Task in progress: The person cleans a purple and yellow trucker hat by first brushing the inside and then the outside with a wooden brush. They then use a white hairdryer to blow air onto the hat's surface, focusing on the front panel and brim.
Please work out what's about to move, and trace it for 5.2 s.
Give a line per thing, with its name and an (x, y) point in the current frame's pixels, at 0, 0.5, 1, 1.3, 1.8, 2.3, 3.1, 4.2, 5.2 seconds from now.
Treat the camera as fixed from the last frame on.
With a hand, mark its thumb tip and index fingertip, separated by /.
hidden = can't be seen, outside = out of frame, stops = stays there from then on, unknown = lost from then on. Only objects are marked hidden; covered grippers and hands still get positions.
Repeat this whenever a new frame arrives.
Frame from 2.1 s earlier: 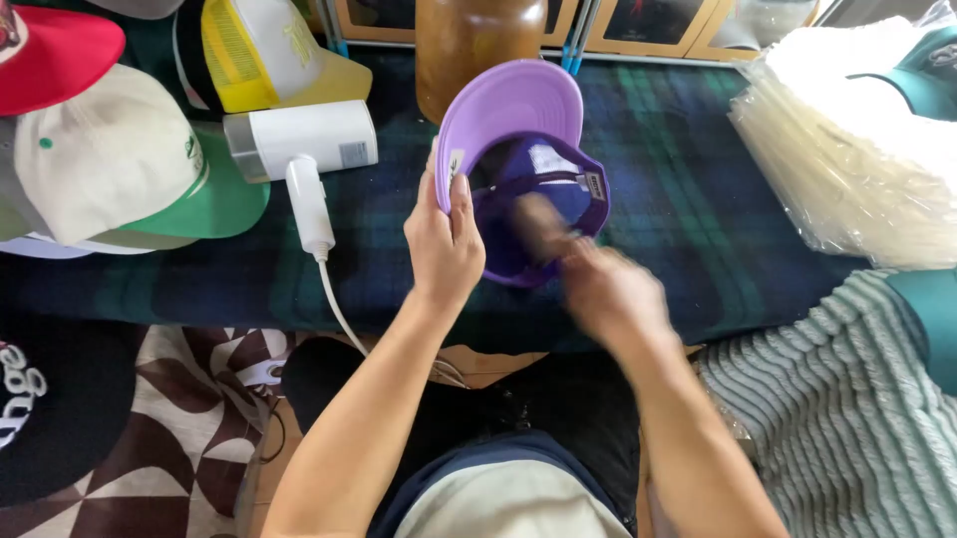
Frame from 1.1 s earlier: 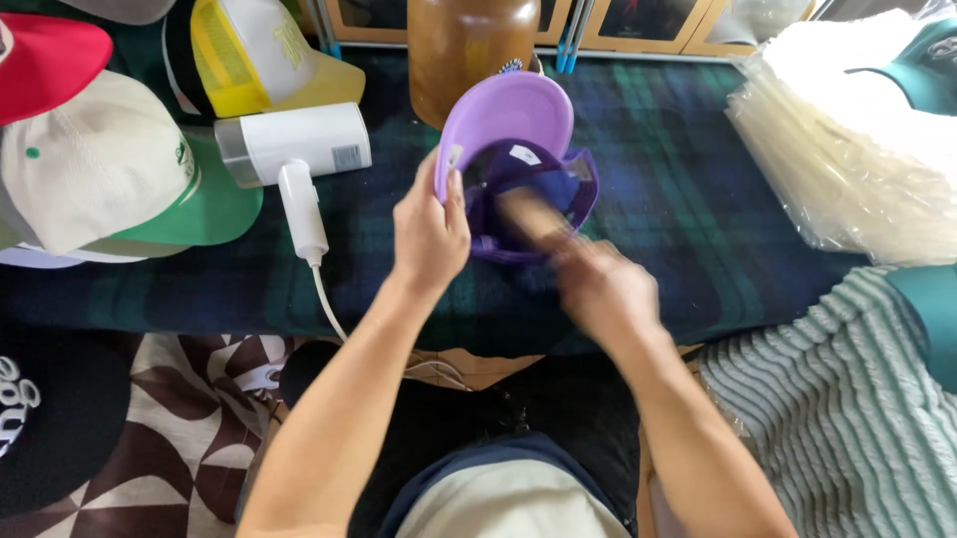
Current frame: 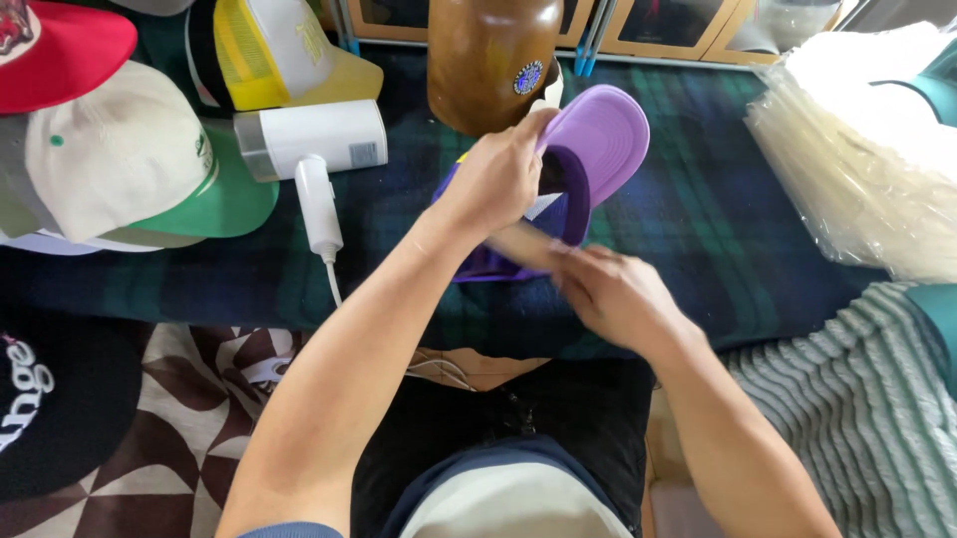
purple and yellow trucker hat: (550, 182) (556, 175) (552, 161) (550, 167) (545, 167) (539, 171) (508, 91) (521, 214) (511, 173)
wooden brush: (538, 251) (574, 224) (506, 289) (536, 256) (536, 259) (584, 186) (605, 225) (516, 238) (678, 212)
left hand: (542, 147)/(561, 114) (546, 151)/(560, 107) (530, 141)/(540, 91) (519, 138)/(529, 90) (520, 122)/(536, 83) (514, 131)/(524, 96) (457, 136)/(381, 116) (464, 251)/(460, 234) (456, 228)/(409, 186)
right hand: (559, 278)/(551, 246) (592, 259)/(586, 226) (535, 306)/(521, 288) (568, 291)/(550, 267) (564, 274)/(555, 259) (589, 219)/(579, 202) (621, 272)/(611, 239) (516, 274)/(522, 265) (674, 230)/(697, 209)

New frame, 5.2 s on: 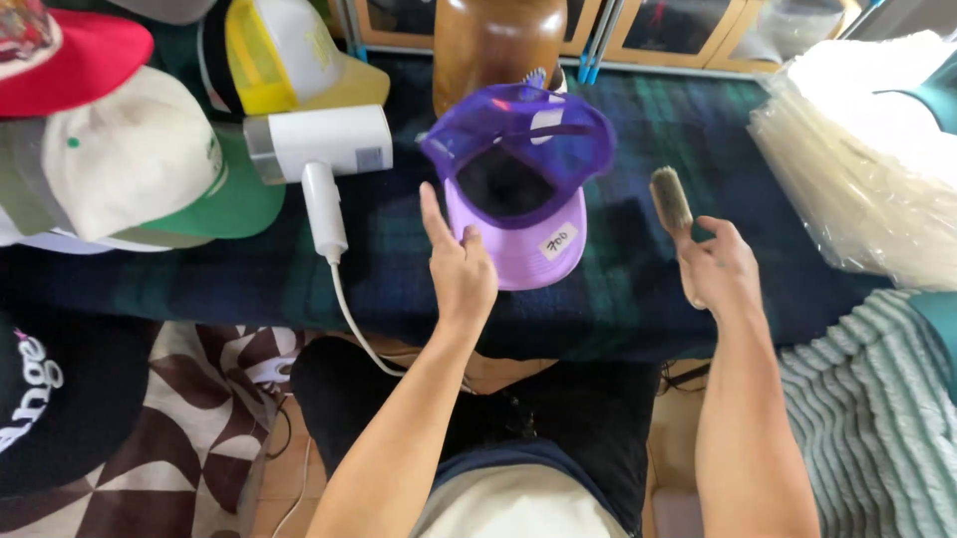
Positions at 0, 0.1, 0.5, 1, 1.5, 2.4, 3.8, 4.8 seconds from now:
purple and yellow trucker hat: (517, 185) (528, 195) (517, 192) (518, 191) (515, 207) stops
wooden brush: (679, 224) (677, 223) (675, 215) (671, 205) stops
white hat shaping insert: (558, 81) (558, 81) (558, 81) (565, 78) (559, 153) (517, 186) (539, 168) (541, 178)
left hand: (463, 238)/(418, 197) (475, 239)/(440, 190) (478, 250)/(460, 202) (483, 244)/(478, 215) (433, 227)/(445, 188) (480, 209)/(470, 208) (498, 162)/(498, 160) (482, 189)/(491, 183)
right hand: (678, 242)/(702, 221) (672, 233)/(689, 230) (617, 148)/(613, 120) (574, 121)/(583, 134) (643, 165)/(627, 138) (564, 167)/(556, 168) (469, 252)/(481, 235) (460, 234)/(487, 231)

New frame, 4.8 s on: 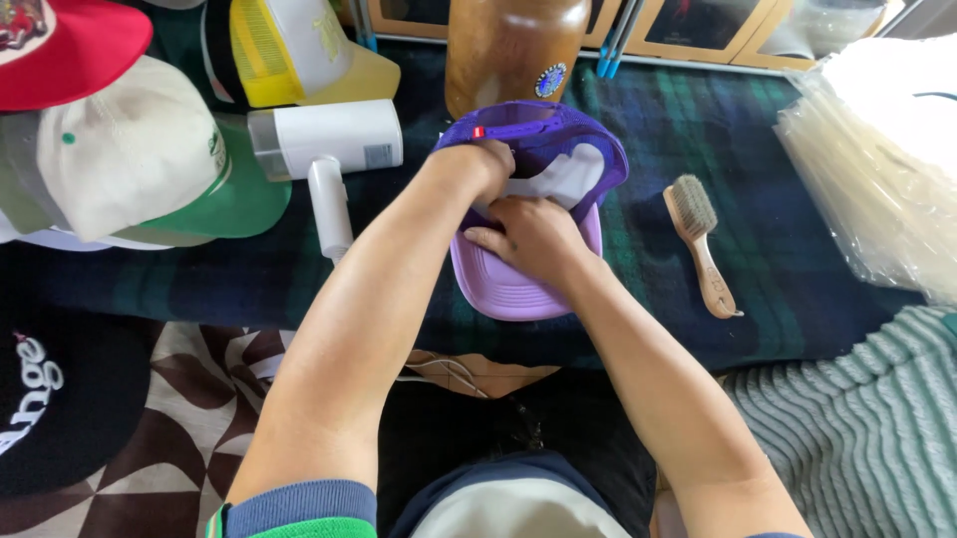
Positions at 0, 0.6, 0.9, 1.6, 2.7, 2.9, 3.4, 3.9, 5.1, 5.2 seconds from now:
purple and yellow trucker hat: (529, 206) (536, 208) (534, 207) (533, 212) (536, 220) (533, 220) (536, 219) (537, 217) (598, 93) (566, 120)
white hat shaping insert: (553, 179) (537, 202) (529, 212) (527, 215) (529, 223) (524, 223) (528, 223) (531, 221) (533, 119) hidden
left hand: (489, 184)/(499, 177) (479, 195)/(492, 183) (514, 178)/(507, 183) (530, 225)/(495, 193) (507, 243)/(492, 227) (503, 245)/(493, 236) (501, 233)/(496, 227) (495, 225)/(505, 218) (498, 95)/outside (505, 23)/outside
right hand: (465, 233)/(493, 229) (563, 221)/(579, 223) (557, 220)/(566, 217) (533, 212)/(549, 188) (551, 240)/(563, 236) (561, 243)/(569, 244) (553, 234)/(561, 237) (554, 226)/(567, 229) (711, 88)/(668, 71) (680, 63)/(638, 52)

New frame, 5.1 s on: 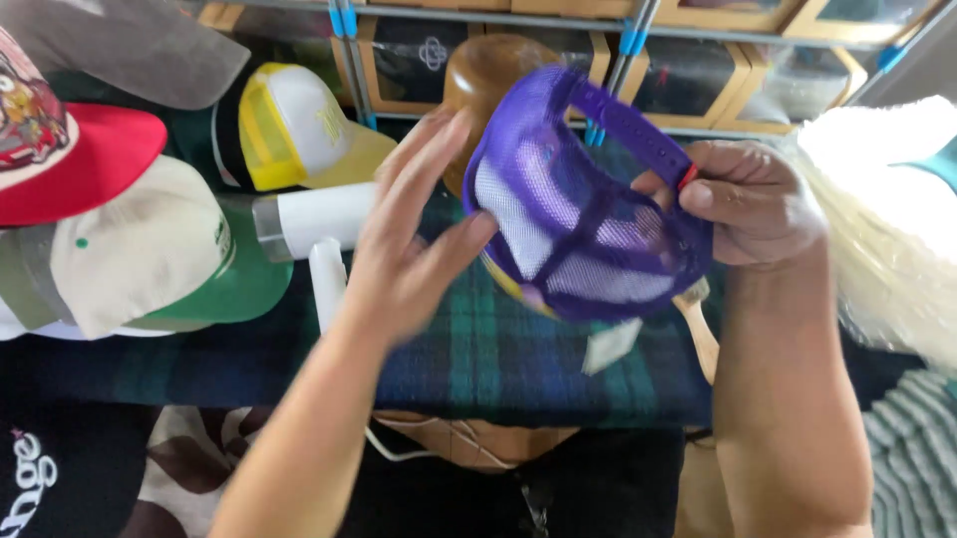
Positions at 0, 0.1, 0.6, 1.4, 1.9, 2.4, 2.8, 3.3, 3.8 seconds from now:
purple and yellow trucker hat: (583, 202) (555, 223) (517, 110) (524, 125) (539, 217) (532, 245) (525, 257) (527, 276) (531, 273)
left hand: (489, 222)/(466, 126) (493, 155)/(484, 58) (471, 33)/(478, 17) (448, 64)/(470, 87) (434, 158)/(472, 168) (408, 256)/(411, 240) (452, 315)/(435, 282) (468, 178)/(465, 143) (484, 166)/(502, 162)
right hand: (689, 198)/(648, 180) (658, 176)/(619, 165) (574, 42)/(566, 32) (551, 100)/(541, 90) (648, 156)/(606, 136) (664, 251)/(617, 236) (581, 324)/(578, 315) (602, 188)/(597, 153) (586, 161)/(563, 172)

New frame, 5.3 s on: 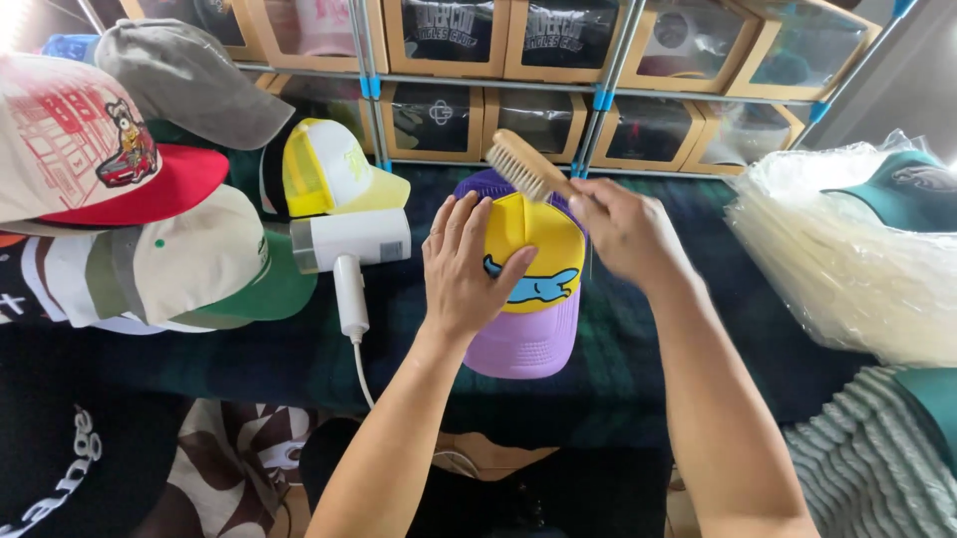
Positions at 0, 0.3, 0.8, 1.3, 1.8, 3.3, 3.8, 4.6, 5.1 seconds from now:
wooden brush: (544, 175) (599, 202) (556, 167) (570, 168) (581, 156) (691, 144) (594, 225) (613, 279) (602, 231)
left hand: (535, 251)/(491, 200) (539, 249)/(496, 203) (508, 214)/(499, 187) (504, 213)/(498, 188) (506, 213)/(498, 188) (600, 261)/(603, 238) (544, 177)/(531, 175) (539, 168)/(527, 151) (528, 174)/(523, 161)
right hand: (571, 204)/(568, 189) (623, 217)/(607, 219) (591, 187)/(581, 176) (604, 184)/(594, 179) (608, 178)/(602, 193) (693, 180)/(697, 170) (620, 265)/(620, 242) (622, 317)/(619, 294) (613, 256)/(606, 244)

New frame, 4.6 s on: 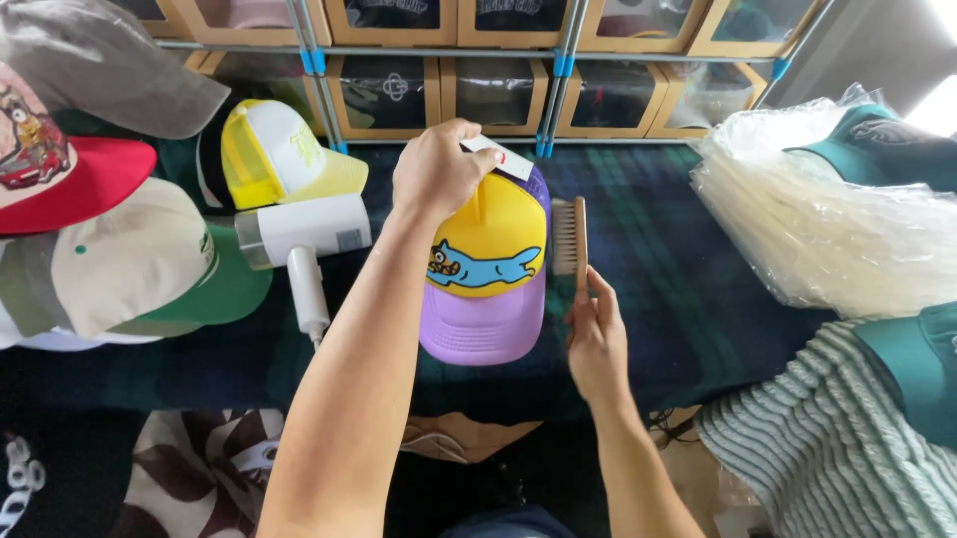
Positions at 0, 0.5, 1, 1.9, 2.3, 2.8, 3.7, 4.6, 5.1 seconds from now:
wooden brush: (576, 257) (563, 208) (563, 234) (548, 146) (506, 133) (535, 141) (547, 132) (410, 98) (499, 138)
left hand: (490, 147)/(478, 130) (479, 154)/(474, 140) (477, 151)/(475, 138) (453, 226)/(430, 186) (450, 227)/(427, 184) (447, 226)/(428, 183) (449, 226)/(430, 184) (413, 129)/(422, 128) (484, 131)/(487, 130)
right hand: (586, 296)/(583, 272) (575, 234)/(568, 222) (574, 250)/(566, 245) (583, 178)/(577, 159) (552, 151)/(537, 141) (582, 173)/(569, 159) (589, 160)/(577, 148) (517, 209)/(523, 179) (517, 211)/(510, 196)

